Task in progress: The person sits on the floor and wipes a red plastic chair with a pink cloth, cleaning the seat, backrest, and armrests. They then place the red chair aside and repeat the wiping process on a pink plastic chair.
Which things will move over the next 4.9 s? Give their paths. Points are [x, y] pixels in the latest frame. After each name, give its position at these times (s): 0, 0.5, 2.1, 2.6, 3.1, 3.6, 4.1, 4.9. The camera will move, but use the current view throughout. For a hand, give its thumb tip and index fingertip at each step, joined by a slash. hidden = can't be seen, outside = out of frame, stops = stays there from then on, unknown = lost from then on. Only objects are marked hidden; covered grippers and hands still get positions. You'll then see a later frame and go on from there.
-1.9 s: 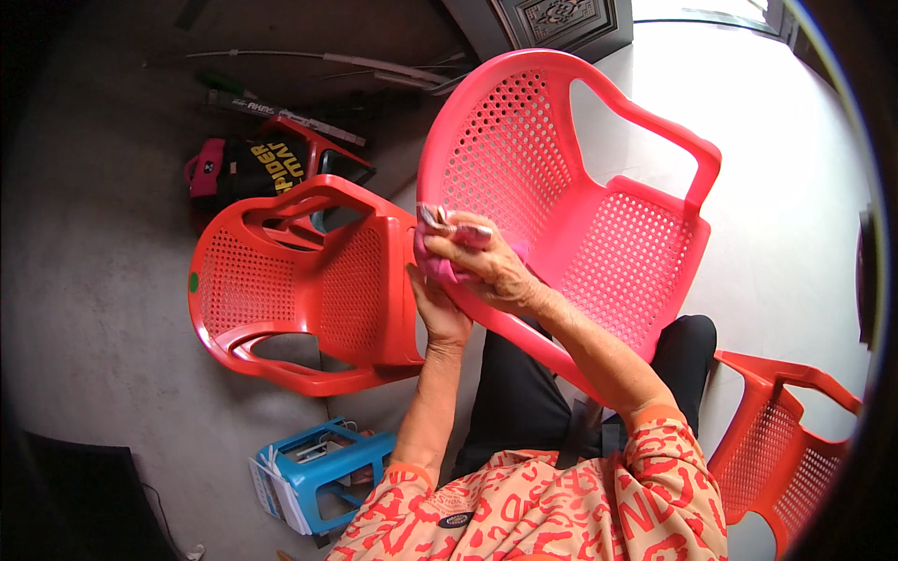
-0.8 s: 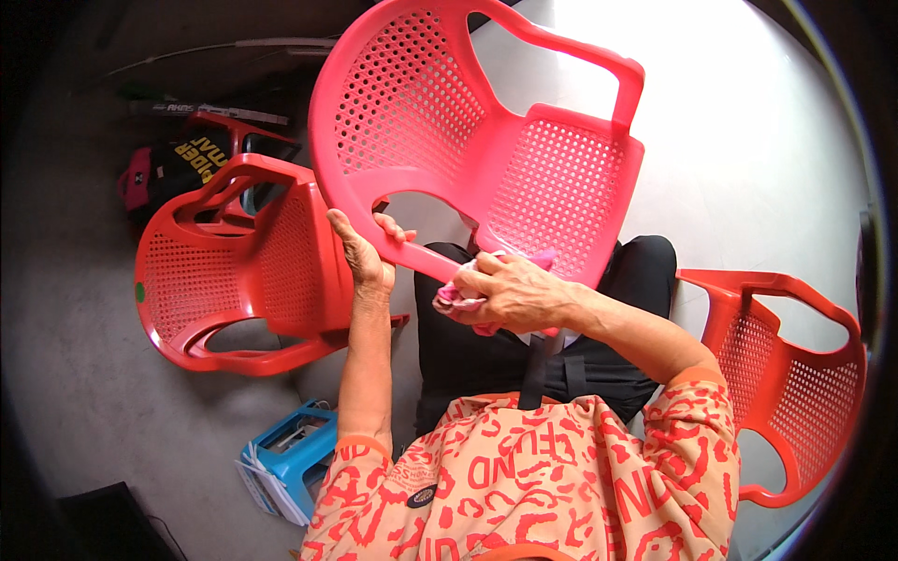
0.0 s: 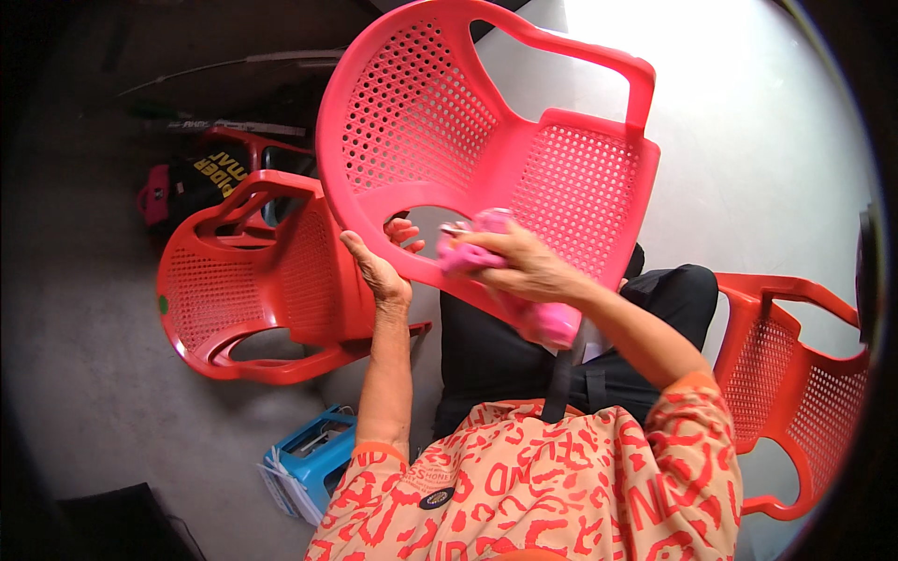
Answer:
pink plastic armchair: [498, 165] [502, 165] [503, 159] [502, 158] [503, 141] [503, 153] stops
pink cloth: [474, 250] [529, 297] [547, 254] [544, 218] [493, 184] [443, 172] [442, 172] [462, 182]
left hand: [334, 234]/[378, 213] [332, 238]/[381, 238] [534, 302]/[521, 312] [531, 302]/[519, 313] [531, 310]/[526, 311] stops
right hand: [485, 275]/[465, 249] [488, 290]/[494, 293] [549, 263]/[543, 246] [542, 225]/[541, 210] [483, 196]/[496, 167] [448, 195]/[443, 158] [444, 201]/[439, 160] [462, 196]/[460, 166]

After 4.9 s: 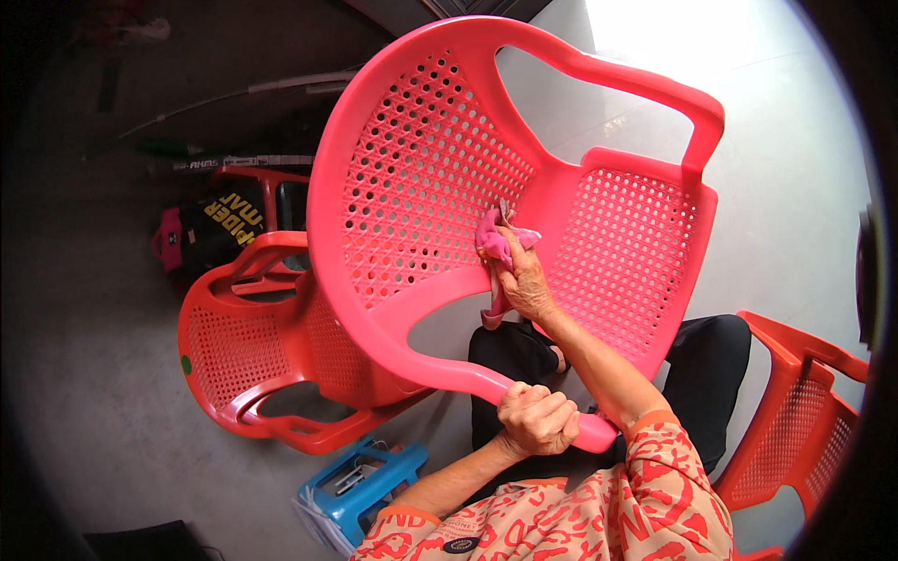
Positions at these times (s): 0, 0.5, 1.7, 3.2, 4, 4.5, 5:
pink plastic armchair: [544, 213] [536, 222] [535, 228] [522, 219] [531, 222] stops
pink cloth: [498, 244] [407, 282] [419, 245] [384, 271] [403, 225] [403, 265] [409, 248]
left hand: [573, 409]/[570, 405] [574, 407]/[566, 407] [335, 289]/[356, 307] stops
right hand: [498, 260]/[496, 226] [432, 308]/[403, 278] [437, 274]/[417, 235] [412, 305]/[368, 271] [420, 259]/[387, 216] [422, 290]/[391, 269] [430, 279]/[401, 245]

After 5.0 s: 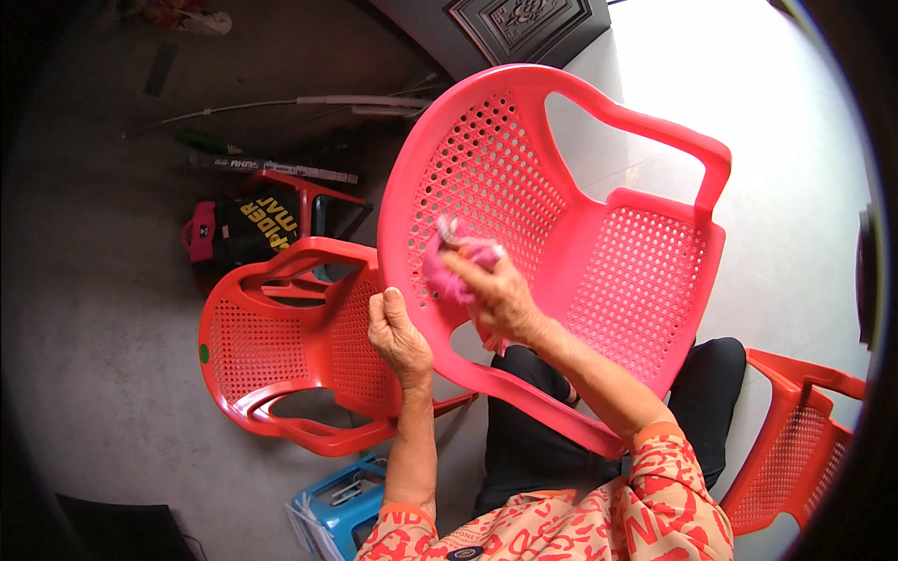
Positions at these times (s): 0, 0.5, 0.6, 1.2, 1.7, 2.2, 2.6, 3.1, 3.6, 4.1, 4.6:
pink plastic armchair: [567, 252] [563, 249] [563, 248] [566, 241] [568, 235] [571, 233] [570, 233] [580, 234] stops
pink cloth: [455, 262] [427, 233] [436, 198] [422, 255] [479, 143] [448, 180] [506, 123] [478, 138] [559, 166] [515, 130] [558, 180]
right hand: [470, 293]/[448, 258] [442, 264]/[412, 226] [450, 230]/[424, 189] [443, 280]/[414, 244] [490, 177]/[469, 127] [462, 213]/[436, 167] [512, 155]/[499, 102] [487, 176]/[473, 119] [541, 183]/[573, 139] [513, 168]/[517, 117] [540, 200]/[569, 161]

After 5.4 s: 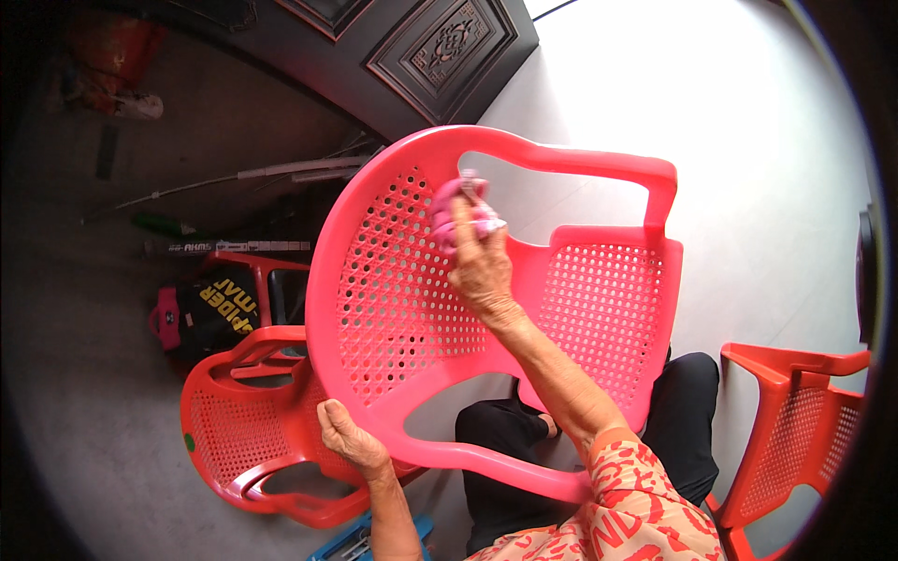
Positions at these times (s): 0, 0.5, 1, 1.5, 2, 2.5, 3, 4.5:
pink cloth: [462, 210] [462, 165] [435, 165] [466, 158] [510, 150] [534, 155] [554, 156] [667, 198]
left hand: [325, 400]/[348, 417] [330, 401]/[351, 419] [326, 403]/[348, 421] [353, 269]/[323, 228] [376, 211]/[350, 180] [376, 211]/[350, 180] [373, 214]/[348, 180] [362, 209]/[340, 178]
right hand: [457, 255]/[452, 195] [467, 208]/[455, 145] [445, 199]/[430, 148] [476, 197]/[463, 137] [517, 185]/[512, 134] [540, 188]/[538, 143] [552, 175]/[553, 157] [661, 207]/[673, 166]

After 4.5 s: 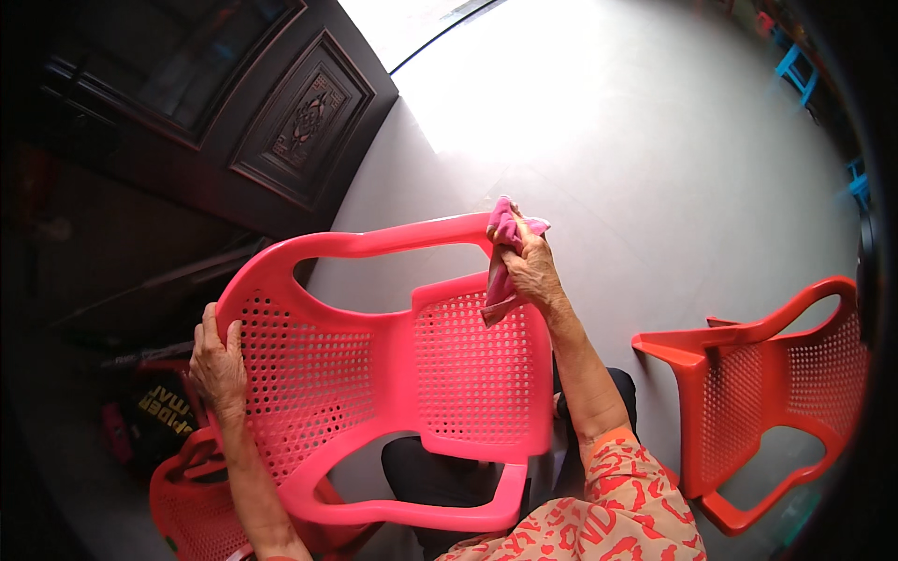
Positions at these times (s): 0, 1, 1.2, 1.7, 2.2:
pink plastic armchair: [394, 372] [375, 373] [374, 374] [365, 376] [361, 379]
pink cloth: [508, 238] [373, 232] [281, 243] [352, 230] [268, 251]
right hand: [502, 249]/[510, 204] [388, 251]/[372, 219] [302, 266]/[274, 238] [370, 247]/[349, 219] [287, 276]/[256, 250]

